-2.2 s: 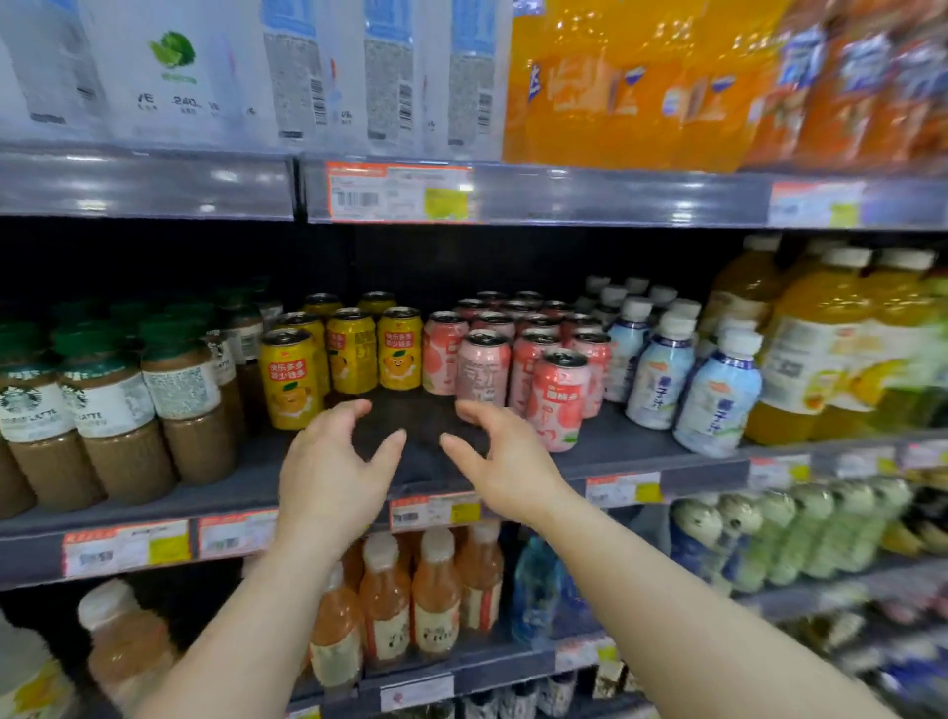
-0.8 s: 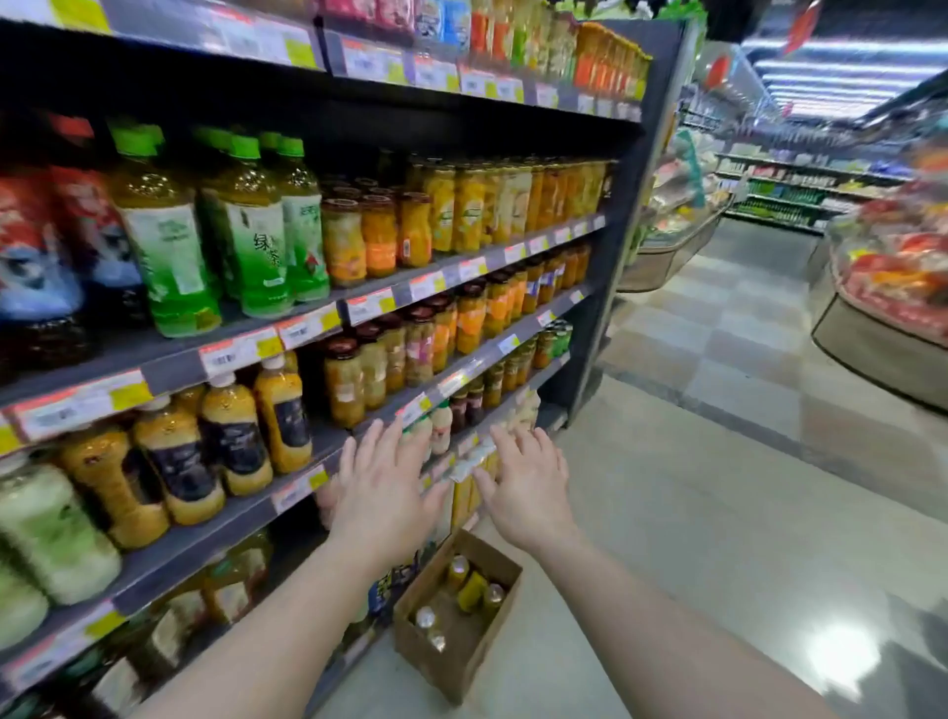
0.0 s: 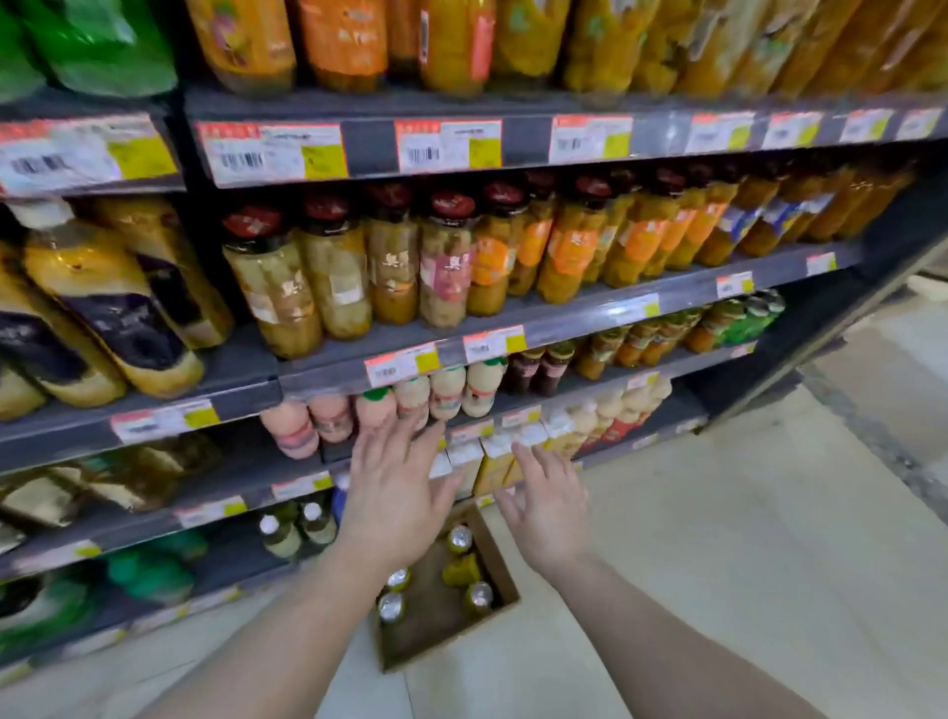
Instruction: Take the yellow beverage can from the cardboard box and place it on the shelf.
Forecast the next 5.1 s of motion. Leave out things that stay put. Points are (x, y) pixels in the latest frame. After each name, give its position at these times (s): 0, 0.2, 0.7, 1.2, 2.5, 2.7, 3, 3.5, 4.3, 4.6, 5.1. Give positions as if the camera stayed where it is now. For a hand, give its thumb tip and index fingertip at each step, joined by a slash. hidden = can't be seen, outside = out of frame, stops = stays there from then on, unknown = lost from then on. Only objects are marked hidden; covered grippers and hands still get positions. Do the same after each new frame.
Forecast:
yellow beverage can: (461, 571) (461, 571) (461, 571) (457, 569) (442, 564) (428, 562) (409, 574) (410, 581) (251, 552) outside hidden
yellow beverage can: (478, 597) (478, 597) (478, 597) (478, 597) (478, 597) (478, 597) (469, 596) (450, 579) (366, 491) outside hidden
left hand: (456, 474)/(437, 432) (452, 497)/(435, 458) (441, 580)/(430, 552) (434, 573)/(423, 546) (457, 582)/(442, 541) (449, 582)/(432, 542) (428, 596)/(414, 554) (430, 604)/(416, 560) (312, 602)/(237, 539) outside unknown
right hand: (492, 484)/(512, 450) (489, 518)/(501, 489) (464, 576)/(471, 551) (456, 578)/(476, 559) (447, 580)/(442, 542) (460, 580)/(452, 539) (464, 615)/(458, 575) (453, 594)/(447, 562) (357, 523)/(344, 442) outside unknown

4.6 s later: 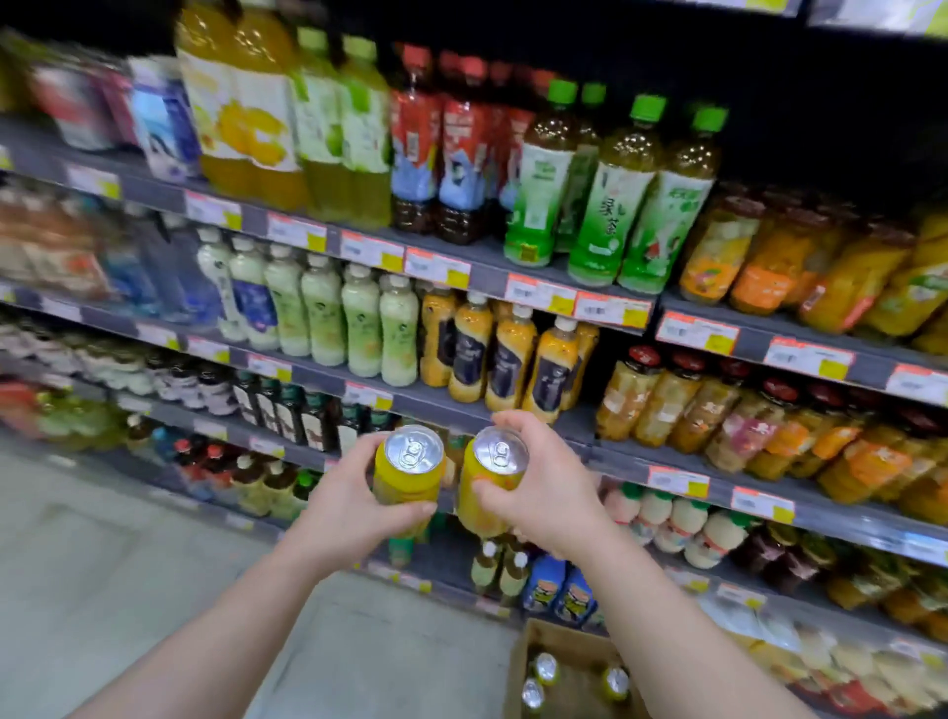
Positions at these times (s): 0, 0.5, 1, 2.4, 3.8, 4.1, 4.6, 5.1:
yellow beverage can: (409, 468) outside outside outside (32, 91) (39, 91) (51, 91) (56, 86)
yellow beverage can: (490, 479) (6, 347) outside (3, 83) (9, 73) stops
left hand: (434, 513)/(412, 448) outside outside outside outside outside outside outside
right hand: (476, 478)/(489, 411) (25, 334)/(79, 274) outside outside/(50, 112) outside/(43, 97) (1, 106)/(49, 91) (10, 107)/(63, 97) (28, 100)/(61, 100)

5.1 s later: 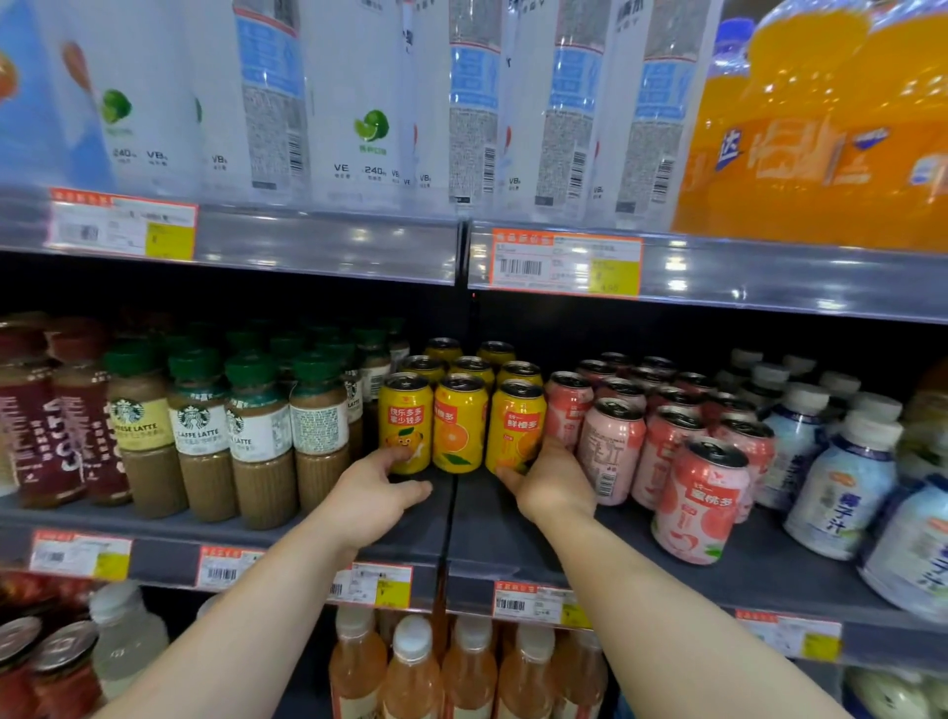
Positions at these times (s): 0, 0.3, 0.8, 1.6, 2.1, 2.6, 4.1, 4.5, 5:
left hand: (431, 482)/(414, 442) (431, 484)/(412, 444) (430, 476)/(410, 436) (431, 464)/(406, 431) (559, 488)/(509, 460) (726, 612)/(649, 537) outside outside outside
right hand: (498, 462)/(531, 449) (500, 462)/(531, 447) (497, 465)/(529, 450) (484, 515)/(500, 492) (645, 543)/(642, 525) (792, 633)/(788, 573) outside outside outside

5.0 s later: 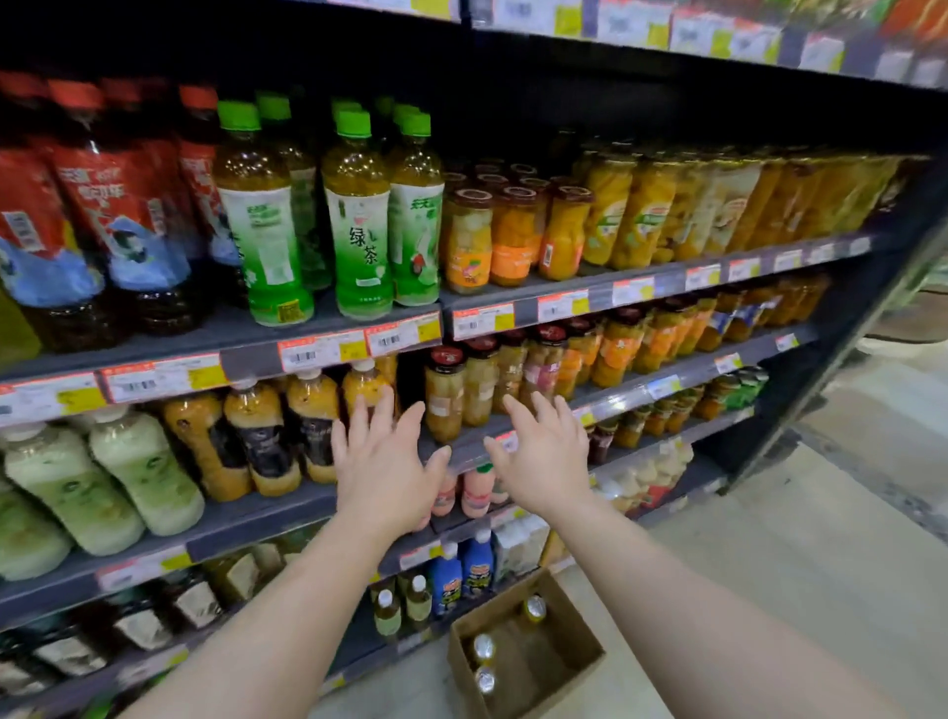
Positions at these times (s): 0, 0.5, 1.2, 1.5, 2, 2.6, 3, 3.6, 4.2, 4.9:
yellow beverage can: (483, 649) (483, 649) (483, 649) (483, 649) (483, 649) (481, 650) (502, 630) (500, 599) (462, 615) (468, 615)
yellow beverage can: (484, 682) (484, 682) (484, 682) (484, 682) (484, 682) (484, 682) (484, 682) (484, 682) (484, 677) (508, 658)
left hand: (445, 439)/(418, 392) (471, 435)/(444, 401) (512, 499)/(478, 481) (499, 546)/(470, 526) (485, 609)/(462, 585) (474, 633)/(447, 614) (490, 629)/(464, 608) (516, 614)/(496, 583) (482, 630)/(464, 598) (490, 628)/(466, 600)
right hand: (489, 433)/(508, 388) (501, 438)/(511, 402) (527, 503)/(521, 473) (515, 546)/(513, 515) (509, 633)/(501, 598) (489, 664)/(473, 634) (506, 645)/(498, 618) (511, 619)/(497, 576) (496, 694)/(476, 648) (514, 679)/(496, 642)

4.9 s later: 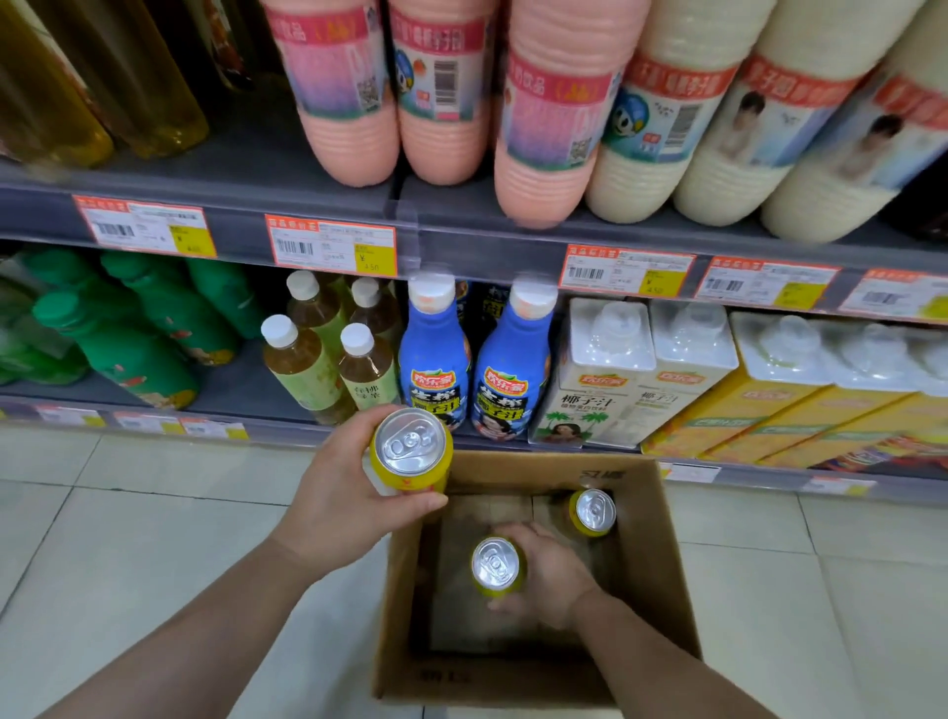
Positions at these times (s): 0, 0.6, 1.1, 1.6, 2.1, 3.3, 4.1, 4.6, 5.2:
yellow beverage can: (498, 566) (790, 469) hidden hidden hidden hidden hidden hidden hidden

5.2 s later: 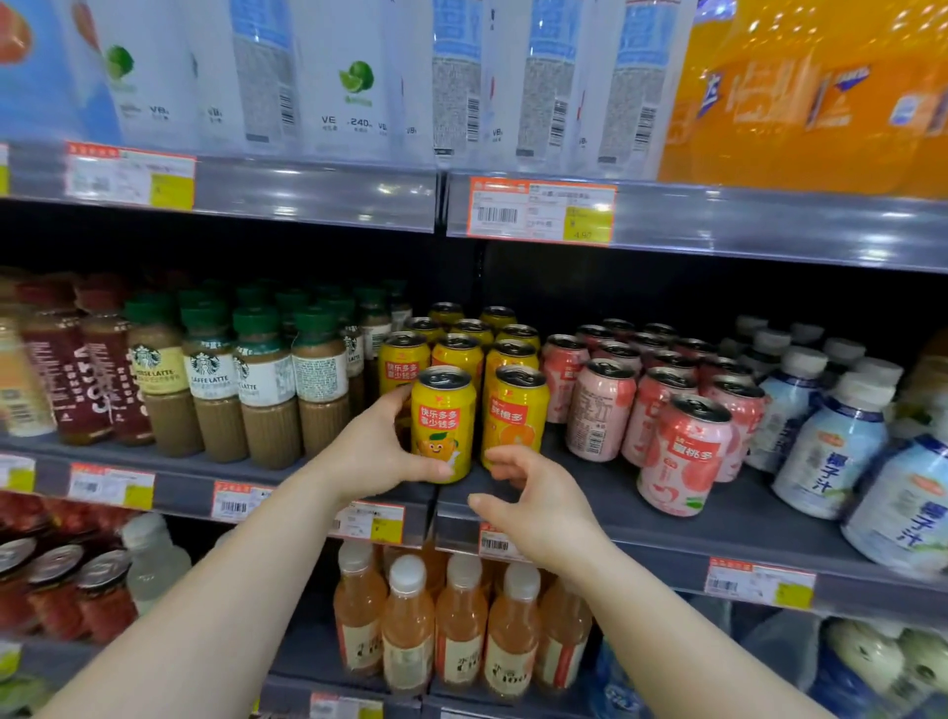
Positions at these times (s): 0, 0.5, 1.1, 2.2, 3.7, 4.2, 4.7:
left hand: (455, 471)/(429, 386) (457, 458)/(431, 402) (443, 470)/(430, 406) (459, 450)/(426, 400) outside outside outside
right hand: (470, 492)/(484, 442) (500, 495)/(506, 460) (506, 499)/(510, 471) (496, 492)/(513, 434) outside outside outside

